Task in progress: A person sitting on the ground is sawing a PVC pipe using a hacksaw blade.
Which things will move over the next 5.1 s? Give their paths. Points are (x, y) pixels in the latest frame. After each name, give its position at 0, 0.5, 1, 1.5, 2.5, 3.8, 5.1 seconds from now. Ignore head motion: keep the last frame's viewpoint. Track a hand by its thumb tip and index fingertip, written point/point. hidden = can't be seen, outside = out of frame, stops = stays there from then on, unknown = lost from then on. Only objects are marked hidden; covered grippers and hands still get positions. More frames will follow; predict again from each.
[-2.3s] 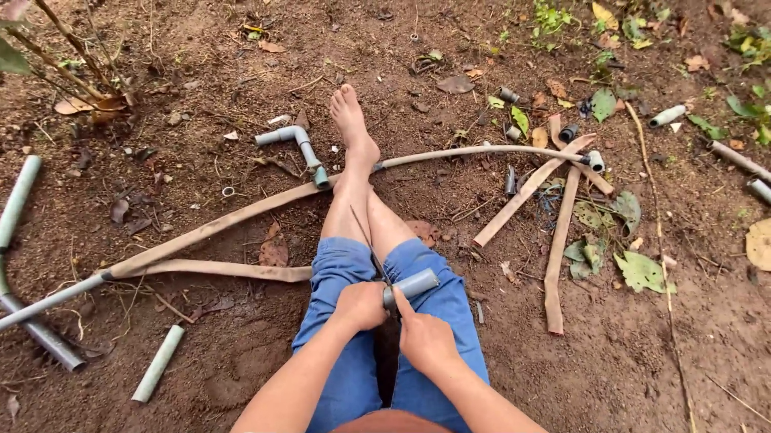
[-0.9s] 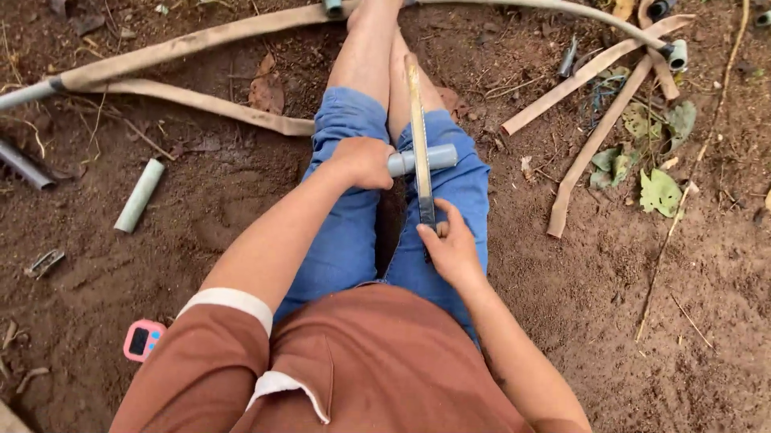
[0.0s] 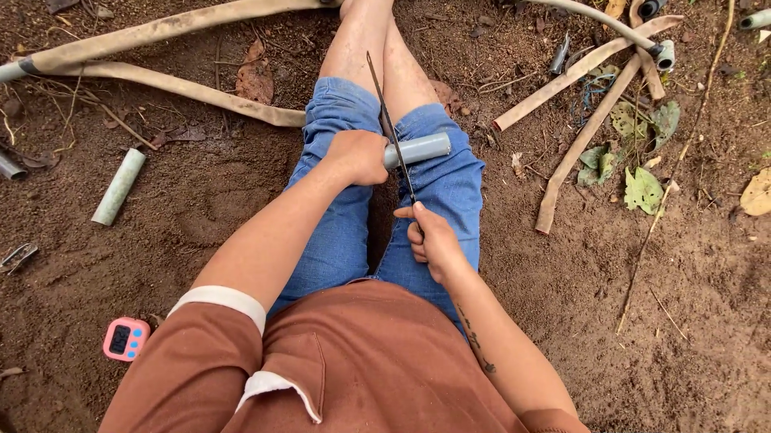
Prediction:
short grey PVC pipe: (412, 150) (417, 151) (415, 152) (415, 153) (411, 156) (408, 124) (406, 126)
hacksaw blade: (392, 130) (392, 123) (393, 131) (395, 135) (396, 151) (397, 123) (391, 134)
left hand: (377, 173)/(378, 158) (377, 171)/(378, 160) (377, 172)/(378, 160) (375, 172)/(377, 161) (376, 174)/(377, 163) (371, 144)/(372, 138) (370, 145)/(367, 138)
right hand: (420, 205)/(399, 213) (420, 201)/(402, 212) (423, 204)/(406, 219) (423, 208)/(407, 224) (424, 219)/(409, 235) (423, 189)/(409, 209) (410, 200)/(397, 221)

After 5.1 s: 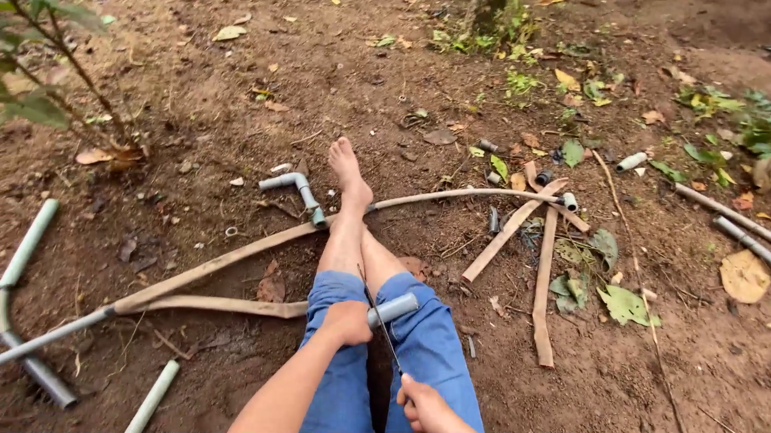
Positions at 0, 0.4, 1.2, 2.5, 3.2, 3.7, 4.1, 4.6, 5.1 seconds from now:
hacksaw blade: (381, 321) (398, 332) (378, 315) (394, 315) (389, 318) (397, 322) (373, 291) (367, 294) (379, 312)
right hand: (410, 376)/(403, 402) (427, 371)/(421, 396) (402, 352)/(394, 375) (426, 382)/(423, 344) (428, 385)/(423, 350) (438, 394)/(431, 352) (417, 362)/(405, 327) (410, 363)/(397, 326) (421, 397)/(406, 354)

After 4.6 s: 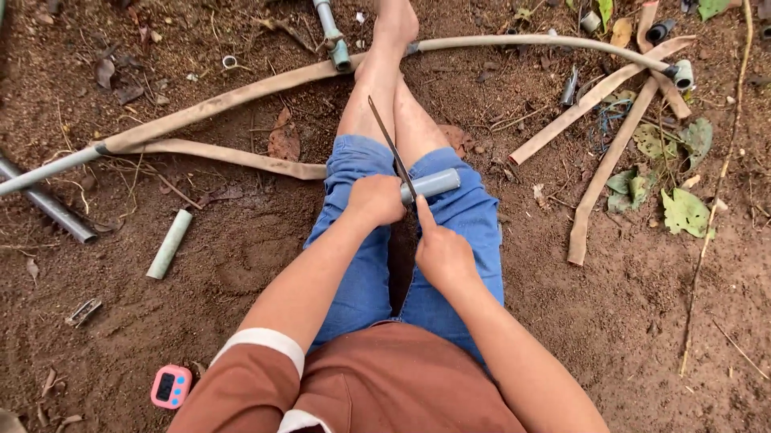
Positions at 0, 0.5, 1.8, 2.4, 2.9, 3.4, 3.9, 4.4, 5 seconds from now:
hacksaw blade: (396, 156) (408, 181) (394, 150) (398, 154) (395, 157) (392, 145) (393, 152) stops
right hand: (433, 240)/(425, 199) (439, 274)/(431, 231) (424, 229)/(418, 188) (426, 230)/(420, 190) (423, 226)/(418, 190) (420, 222)/(416, 185) (422, 228)/(420, 191) (427, 230)/(423, 193) (422, 222)/(419, 188)

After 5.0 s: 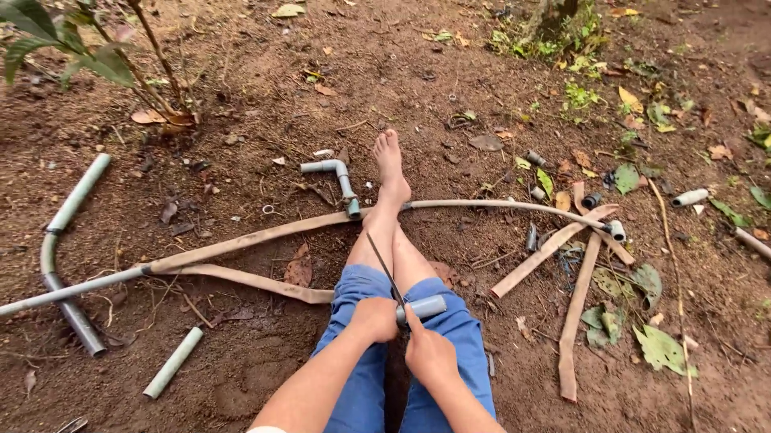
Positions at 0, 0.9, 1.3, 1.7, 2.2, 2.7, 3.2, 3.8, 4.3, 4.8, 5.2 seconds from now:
hacksaw blade: (390, 279) (420, 287) (406, 278) (394, 282) (396, 298) (404, 301) (406, 304) (399, 291) (406, 305) (418, 327) (397, 287)
left hand: (388, 328)/(387, 327) (402, 319)/(397, 317) (399, 329)/(394, 328) (395, 328)/(389, 325) (389, 325)/(387, 322) (395, 328)/(392, 325) (395, 330)/(391, 327) (396, 334)/(389, 329) stops
right hand: (416, 341)/(412, 310) (425, 344)/(418, 312) (441, 302)/(431, 272) (420, 342)/(416, 309) (427, 370)/(423, 331) (432, 377)/(428, 341) (431, 382)/(428, 340) (428, 368)/(426, 330) (438, 390)/(433, 348) (451, 396)/(440, 364) (424, 366)/(421, 326)

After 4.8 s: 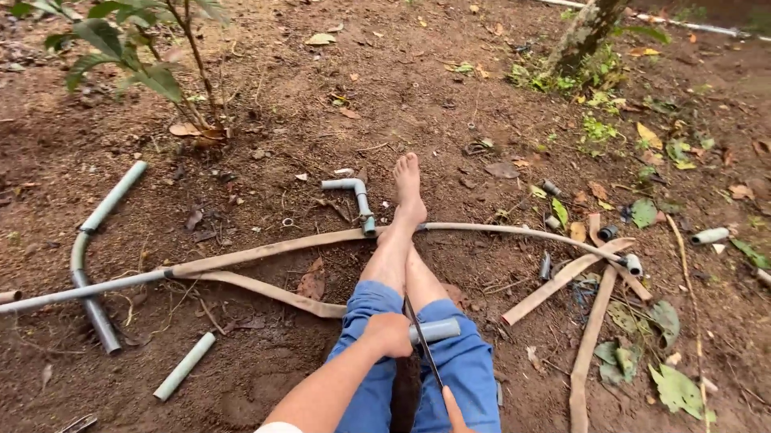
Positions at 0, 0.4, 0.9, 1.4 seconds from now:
hacksaw blade: (424, 343) (406, 299) stops
right hand: (454, 417)/(445, 381) (429, 380)/(427, 340) (426, 372)/(426, 333) (426, 369)/(423, 330)

